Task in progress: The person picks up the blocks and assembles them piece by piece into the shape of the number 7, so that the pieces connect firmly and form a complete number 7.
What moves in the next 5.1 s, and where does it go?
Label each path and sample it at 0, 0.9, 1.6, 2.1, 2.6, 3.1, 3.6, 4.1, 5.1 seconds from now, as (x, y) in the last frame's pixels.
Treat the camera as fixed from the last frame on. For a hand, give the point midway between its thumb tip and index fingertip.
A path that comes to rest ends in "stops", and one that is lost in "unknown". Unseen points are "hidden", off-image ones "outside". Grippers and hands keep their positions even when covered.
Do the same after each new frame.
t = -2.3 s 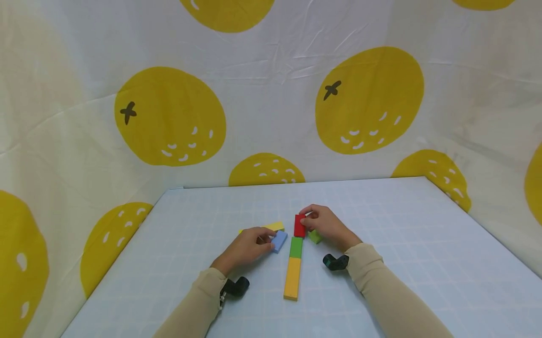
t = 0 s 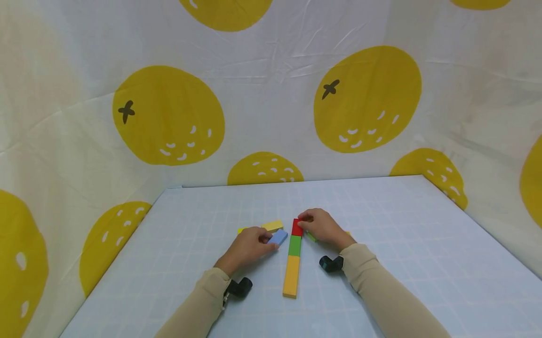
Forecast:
right hand: (298, 223) (298, 224) (299, 224) (300, 221) (300, 219) (304, 215) (319, 212) (335, 218) (343, 229)

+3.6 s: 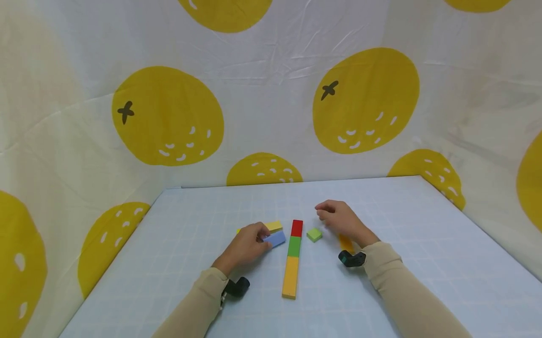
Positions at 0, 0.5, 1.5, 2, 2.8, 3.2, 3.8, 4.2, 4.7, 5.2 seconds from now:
light blue rectangular block: (274, 239) (275, 237) (276, 235) (279, 227) (283, 220) (287, 217) (286, 213) (293, 212) stops
left hand: (270, 242) (269, 240) (272, 240) (275, 232) (283, 217) (286, 214) (285, 210) (291, 209) (293, 207) (292, 204)
right hand: (317, 212) (334, 218) (342, 230) (342, 233) stops

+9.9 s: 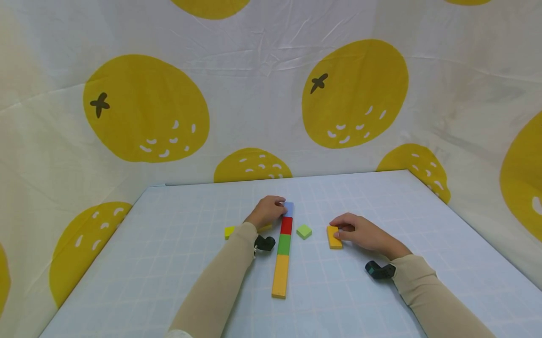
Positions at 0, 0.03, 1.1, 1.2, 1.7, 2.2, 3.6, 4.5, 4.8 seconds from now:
left hand: (286, 207) (286, 207) (287, 208) (287, 208) (281, 205) (277, 219) (280, 253) (282, 259) (283, 260)

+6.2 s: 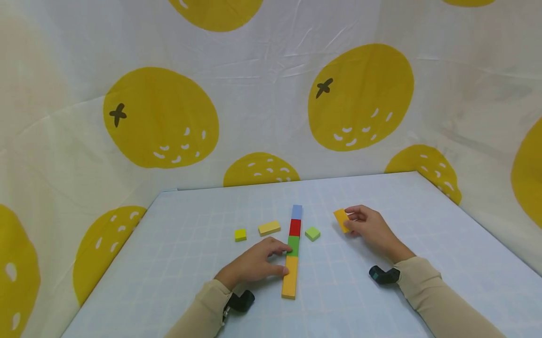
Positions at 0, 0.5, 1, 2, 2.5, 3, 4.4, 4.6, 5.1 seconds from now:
orange rectangular block: (343, 221) (343, 221) (338, 219) (321, 206) (314, 202) (306, 198) (295, 201) stops
right hand: (346, 218) (345, 219) (341, 216) (322, 202) (315, 199) (309, 195) (299, 198) stops

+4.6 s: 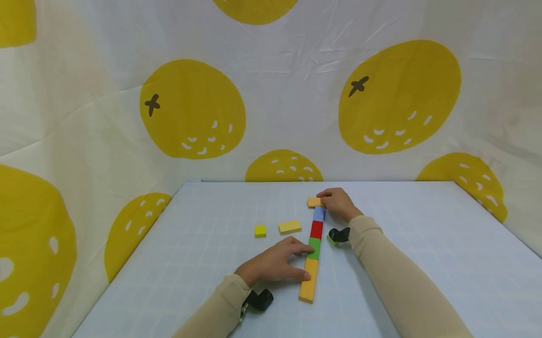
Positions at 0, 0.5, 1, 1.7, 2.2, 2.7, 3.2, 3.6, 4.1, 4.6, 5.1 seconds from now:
right hand: (321, 199) (321, 200) (324, 201) (322, 201) (322, 202) (322, 202) (327, 200) (331, 207) (336, 217) (337, 228) (334, 234)

